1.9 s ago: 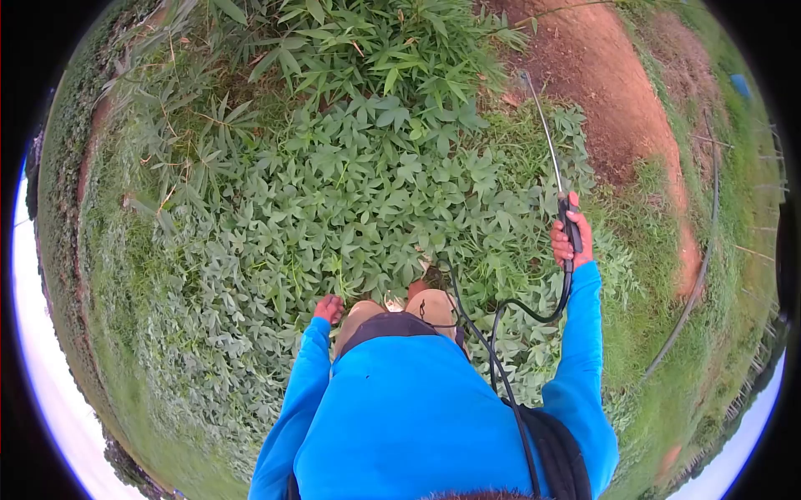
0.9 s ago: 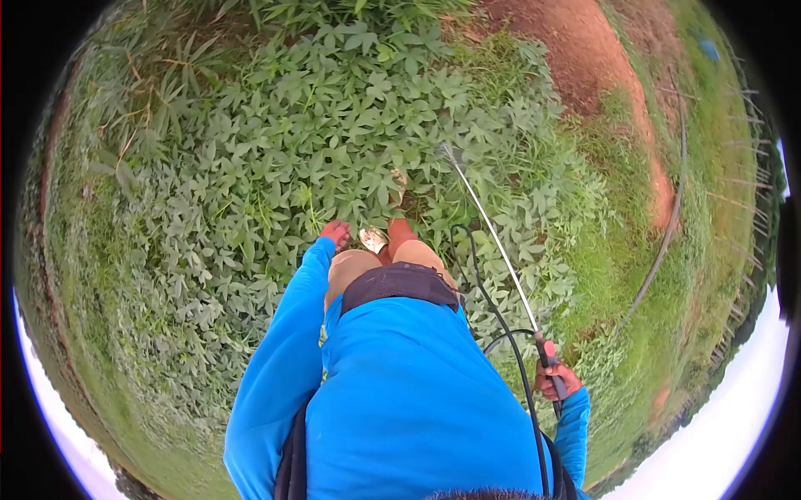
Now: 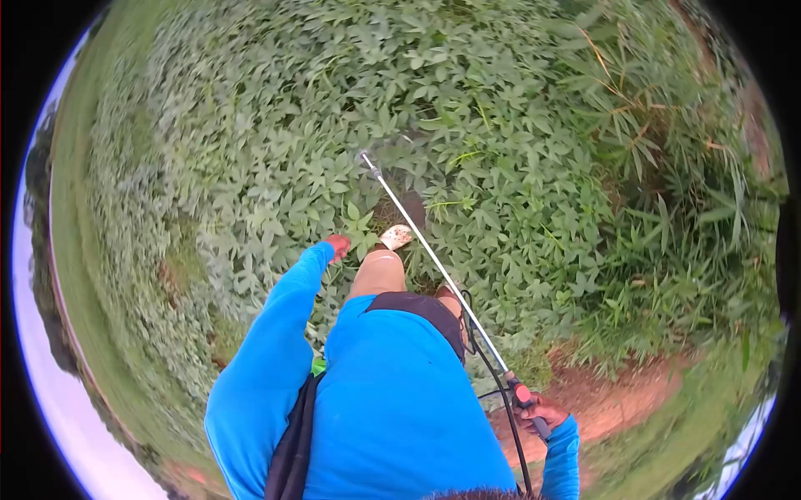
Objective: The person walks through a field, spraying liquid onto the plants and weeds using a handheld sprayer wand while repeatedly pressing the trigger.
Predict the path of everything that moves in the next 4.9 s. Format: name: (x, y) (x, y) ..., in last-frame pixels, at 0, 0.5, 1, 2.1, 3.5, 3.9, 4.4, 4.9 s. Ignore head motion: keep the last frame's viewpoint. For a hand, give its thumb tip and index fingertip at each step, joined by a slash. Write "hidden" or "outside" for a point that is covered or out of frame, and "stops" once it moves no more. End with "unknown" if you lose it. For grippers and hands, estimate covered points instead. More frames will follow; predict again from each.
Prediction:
metal sprayer wand with trigger handle: (458, 295) (386, 340) (281, 354) (375, 180) (271, 123) (286, 25) (227, 57) (166, 78)
left hand: (348, 243)/(348, 249) (384, 326)/(387, 327) (384, 316)/(389, 317) (354, 297)/(359, 298) (325, 268)/(330, 270) (319, 238)/(324, 240) (268, 158)/(275, 162) (272, 187)/(279, 192)
right hand: (525, 415)/(522, 408) (485, 353)/(495, 353) (340, 358)/(348, 352) (394, 221)/(401, 233) (295, 154)/(305, 161) (298, 50)/(303, 59) (245, 60)/(250, 66) (182, 79)/(189, 80)

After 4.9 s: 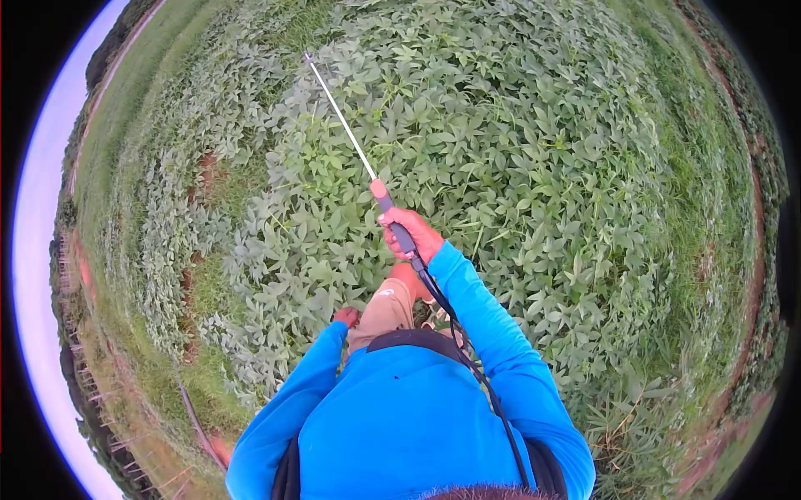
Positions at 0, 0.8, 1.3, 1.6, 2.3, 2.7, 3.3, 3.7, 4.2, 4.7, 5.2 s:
metal sprayer wand with trigger handle: (370, 171) (528, 168) (530, 115) (461, 61) (503, 27) (505, 14) outside outside outside outside outside
left hand: (358, 310)/(359, 315) (404, 235)/(405, 240) (390, 242)/(391, 248) (397, 185)/(398, 191) (384, 186)/(386, 193) (399, 149)/(402, 153) (420, 65)/(420, 71) (411, 55)/(411, 62) (409, 63)/(406, 70) (443, 45)/(441, 51) (452, 24)/(450, 30)
right hand: (387, 218)/(391, 226) (512, 215)/(511, 222) (522, 147)/(517, 156) (478, 88)/(472, 95) (495, 35)/(493, 46) (499, 21)/(497, 30) outside outside outside outside outside

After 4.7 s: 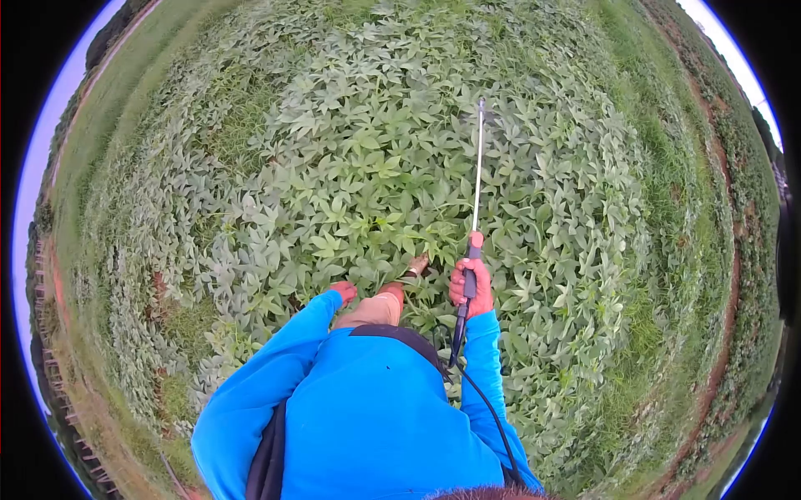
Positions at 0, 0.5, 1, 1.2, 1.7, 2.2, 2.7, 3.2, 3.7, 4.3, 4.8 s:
metal sprayer wand with trigger handle: (476, 222) (408, 102) (468, 94) (492, 94) (507, 94) (431, 59) (474, 51) (532, 59) (532, 32) outside outside
left hand: (357, 292)/(356, 295) (380, 229)/(379, 235) (393, 191)/(393, 197) (393, 190)/(392, 197) (387, 198)/(386, 202) (389, 165)/(389, 172) (404, 138)/(404, 144) (404, 159)/(404, 164) (423, 84)/(422, 90) (395, 80)/(394, 87) (416, 70)/(416, 75)
right hand: (468, 261)/(464, 269) (431, 140)/(428, 149) (482, 125)/(482, 131) (500, 122)/(499, 129) (504, 114)/(503, 123) (451, 80)/(452, 87) (479, 69)/(481, 75) (521, 73)/(520, 79) (530, 42)/(526, 45) (489, 10)/(486, 14) outside

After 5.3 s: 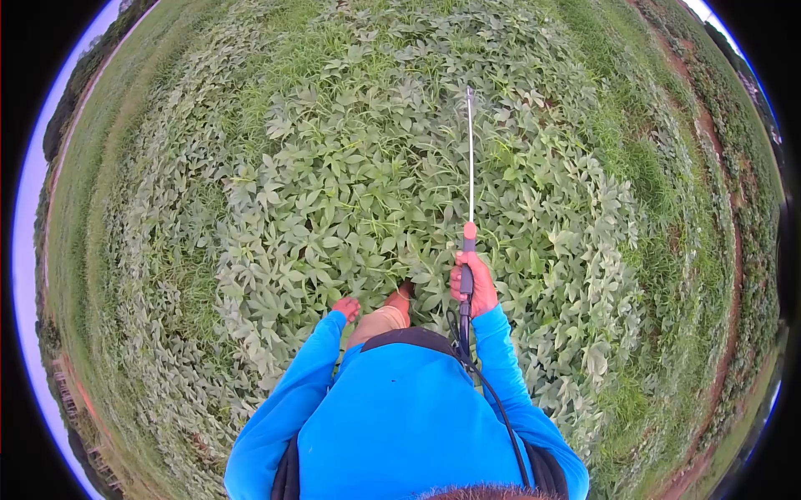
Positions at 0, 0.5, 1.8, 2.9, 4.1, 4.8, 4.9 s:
metal sprayer wand with trigger handle: (471, 215) (483, 187) (400, 75) (406, 20) (439, 26) (406, 53) (396, 54)
left hand: (357, 302)/(358, 306) (367, 293)/(367, 299) (355, 219)/(357, 226) (363, 137)/(365, 144) (379, 54)/(381, 58) (354, 29)/(359, 38) (337, 31)/(341, 38)
right hand: (463, 254)/(459, 261) (477, 220)/(476, 229) (408, 98)/(410, 106) (426, 32)/(422, 37) (448, 41)/(452, 48) (467, 54)/(474, 56) (465, 51)/(471, 53)

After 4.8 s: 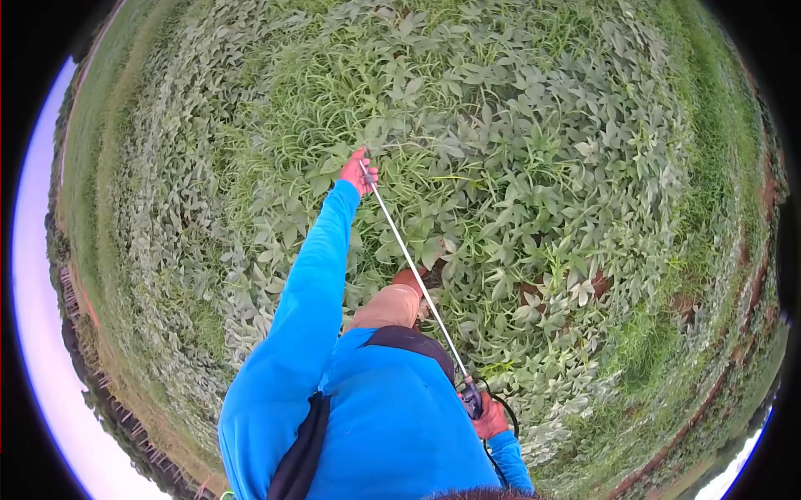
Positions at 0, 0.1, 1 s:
metal sprayer wand with trigger handle: (422, 285) (405, 283) (426, 306)
left hand: (361, 152)/(370, 162) (329, 156)/(338, 162) (319, 231)/(328, 235)
right hand: (463, 417)/(480, 399) (465, 410)/(481, 392) (532, 389)/(548, 373)

